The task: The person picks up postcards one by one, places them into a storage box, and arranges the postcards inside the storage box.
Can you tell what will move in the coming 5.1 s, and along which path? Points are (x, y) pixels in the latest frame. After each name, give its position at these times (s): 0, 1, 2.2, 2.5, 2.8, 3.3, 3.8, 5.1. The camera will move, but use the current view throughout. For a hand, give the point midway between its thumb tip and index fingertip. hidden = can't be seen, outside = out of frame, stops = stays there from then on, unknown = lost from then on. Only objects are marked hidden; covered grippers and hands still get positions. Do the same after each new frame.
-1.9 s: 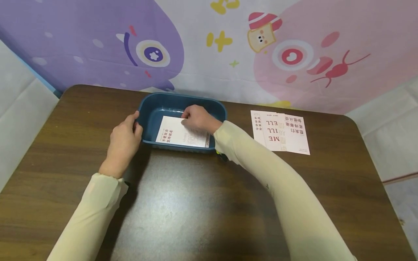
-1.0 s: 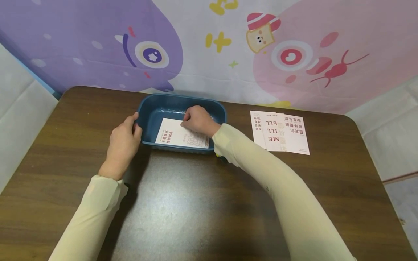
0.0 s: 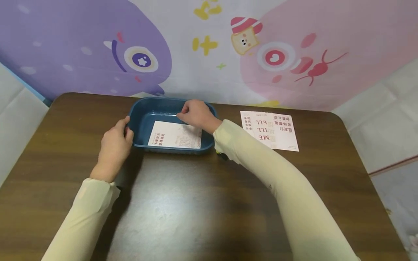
right hand: (180, 117) (209, 106) (247, 115) (258, 116) (269, 119) (279, 127) (287, 133) (287, 132)

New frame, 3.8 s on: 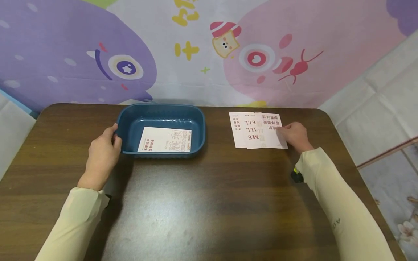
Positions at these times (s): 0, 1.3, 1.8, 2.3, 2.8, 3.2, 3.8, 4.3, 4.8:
white postcard with three lines of large red Chinese text: (270, 130) (270, 130) (270, 129) (268, 126) (257, 128) (247, 128) (229, 124) (218, 123) (205, 122)
right hand: (275, 131) (276, 131) (280, 129) (276, 121) (261, 118) (249, 116) (231, 113) (223, 111) (213, 110)

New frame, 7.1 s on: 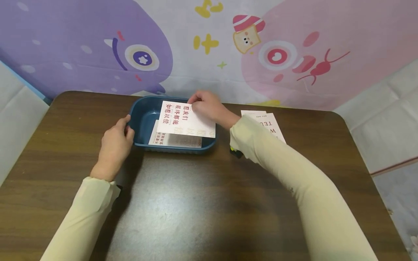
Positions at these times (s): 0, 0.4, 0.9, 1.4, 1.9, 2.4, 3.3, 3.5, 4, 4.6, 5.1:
white postcard with three lines of large red Chinese text: (187, 120) (181, 121) (176, 125) (174, 130) (174, 133) stops
right hand: (190, 107) (185, 108) (179, 112) (177, 116) (178, 121) (176, 124) (179, 125) (180, 122) (183, 114) (206, 107) (224, 106)

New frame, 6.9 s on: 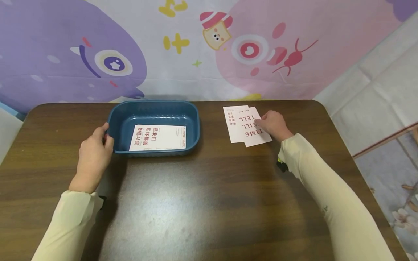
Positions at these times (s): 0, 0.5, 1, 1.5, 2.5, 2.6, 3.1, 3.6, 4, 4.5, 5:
white TIME WILL TELL postcard: (252, 127) (252, 127) (252, 127) (255, 124) (251, 123) (250, 123) (242, 122) (231, 120) (223, 120) (215, 118) (205, 117)
right hand: (255, 122) (254, 126) (253, 125) (259, 119) (250, 109) (247, 109) (235, 107) (225, 106) (218, 104) (211, 103) (203, 102)

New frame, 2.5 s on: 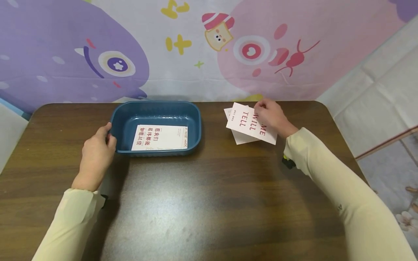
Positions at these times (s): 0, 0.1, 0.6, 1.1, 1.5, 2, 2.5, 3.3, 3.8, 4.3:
white TIME WILL TELL postcard: (252, 123) (251, 123) (243, 122) (233, 120) (226, 119) (218, 118) (209, 117) (196, 118) (186, 119) (177, 120)
right hand: (252, 110) (249, 110) (236, 108) (227, 106) (220, 105) (213, 104) (204, 103) (193, 104) (185, 105) (178, 106)

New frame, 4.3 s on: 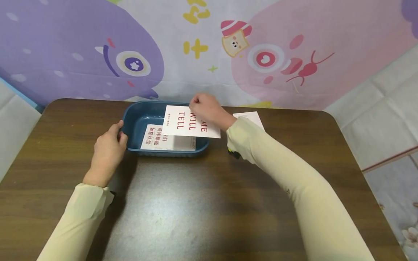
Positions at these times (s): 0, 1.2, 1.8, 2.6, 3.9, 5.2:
white TIME WILL TELL postcard: (191, 122) (175, 124) (168, 128) (165, 136) stops
right hand: (190, 108) (175, 111) (168, 114) (166, 122) (167, 128) (169, 126)

